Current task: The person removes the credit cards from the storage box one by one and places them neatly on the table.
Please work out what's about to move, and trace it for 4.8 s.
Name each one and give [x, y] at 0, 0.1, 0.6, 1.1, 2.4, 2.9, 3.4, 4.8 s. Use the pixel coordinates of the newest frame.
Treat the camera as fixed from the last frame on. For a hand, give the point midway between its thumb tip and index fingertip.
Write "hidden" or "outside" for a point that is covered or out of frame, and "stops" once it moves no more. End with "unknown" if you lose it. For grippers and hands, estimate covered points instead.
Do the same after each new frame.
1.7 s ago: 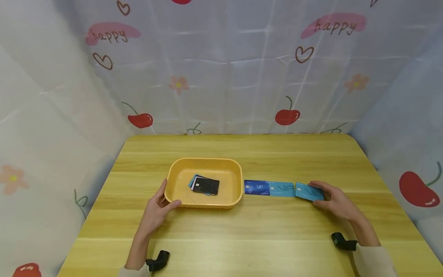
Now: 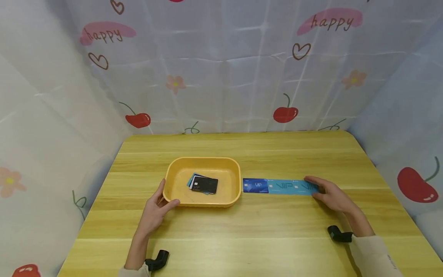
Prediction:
right hand: [310, 186] [310, 186] [308, 184] [306, 179] [241, 177] [220, 180] [207, 182] [205, 182]

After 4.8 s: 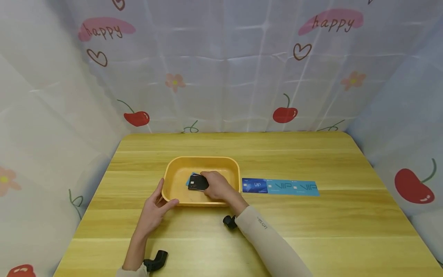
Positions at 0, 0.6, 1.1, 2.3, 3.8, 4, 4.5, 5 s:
black VIP card: [201, 182] [200, 182] [199, 184] [196, 183] [218, 185] [223, 188] [235, 190] [243, 195]
right hand: [204, 182] [203, 182] [201, 183] [198, 181] [220, 184] [225, 188] [237, 190] [246, 195]

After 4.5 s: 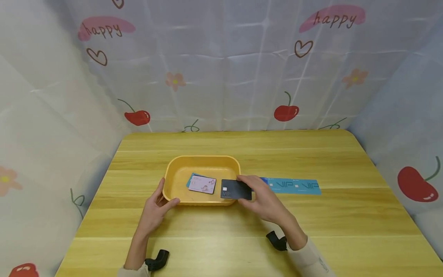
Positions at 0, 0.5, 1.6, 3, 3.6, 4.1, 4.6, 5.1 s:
black VIP card: [236, 189] [244, 194] [259, 202] [258, 199] stops
right hand: [238, 189] [247, 194] [261, 201] [257, 204] [257, 202] [255, 200] [249, 194] [238, 191]

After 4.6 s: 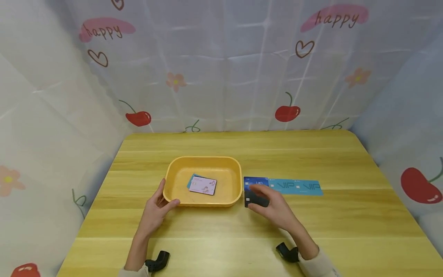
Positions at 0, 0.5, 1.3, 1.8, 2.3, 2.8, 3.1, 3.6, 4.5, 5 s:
pale pink patterned card: [203, 185] [203, 185] [203, 185] [203, 185] [202, 185] [201, 183] [201, 182] [199, 181] [197, 180] [196, 179]
right hand: [250, 195] [239, 192] [213, 186] [210, 184] [206, 184] [203, 181] [204, 179] [204, 180] [202, 177] [201, 177]

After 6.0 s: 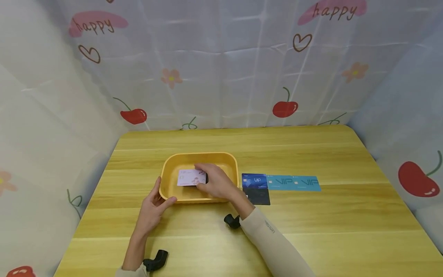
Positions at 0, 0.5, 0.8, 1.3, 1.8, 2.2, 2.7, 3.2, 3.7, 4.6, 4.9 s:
pale pink patterned card: [192, 178] [204, 180] [213, 180] [231, 180] [249, 183] [259, 189] [277, 198] [286, 201] [289, 205] [285, 201] [284, 200]
right hand: [197, 175] [209, 179] [218, 180] [236, 179] [253, 183] [263, 189] [279, 199] [289, 201] [292, 203] [290, 199] [290, 198]

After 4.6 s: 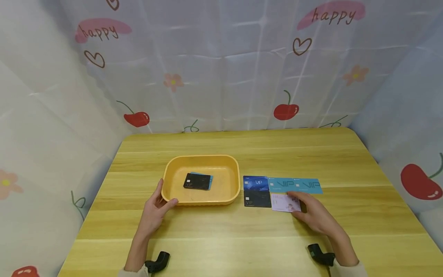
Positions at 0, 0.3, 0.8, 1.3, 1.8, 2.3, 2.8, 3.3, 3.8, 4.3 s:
right hand: [291, 202] [291, 201] [290, 200] [289, 199] [287, 195] [271, 195] [250, 191] [233, 191] [220, 187] [210, 184]

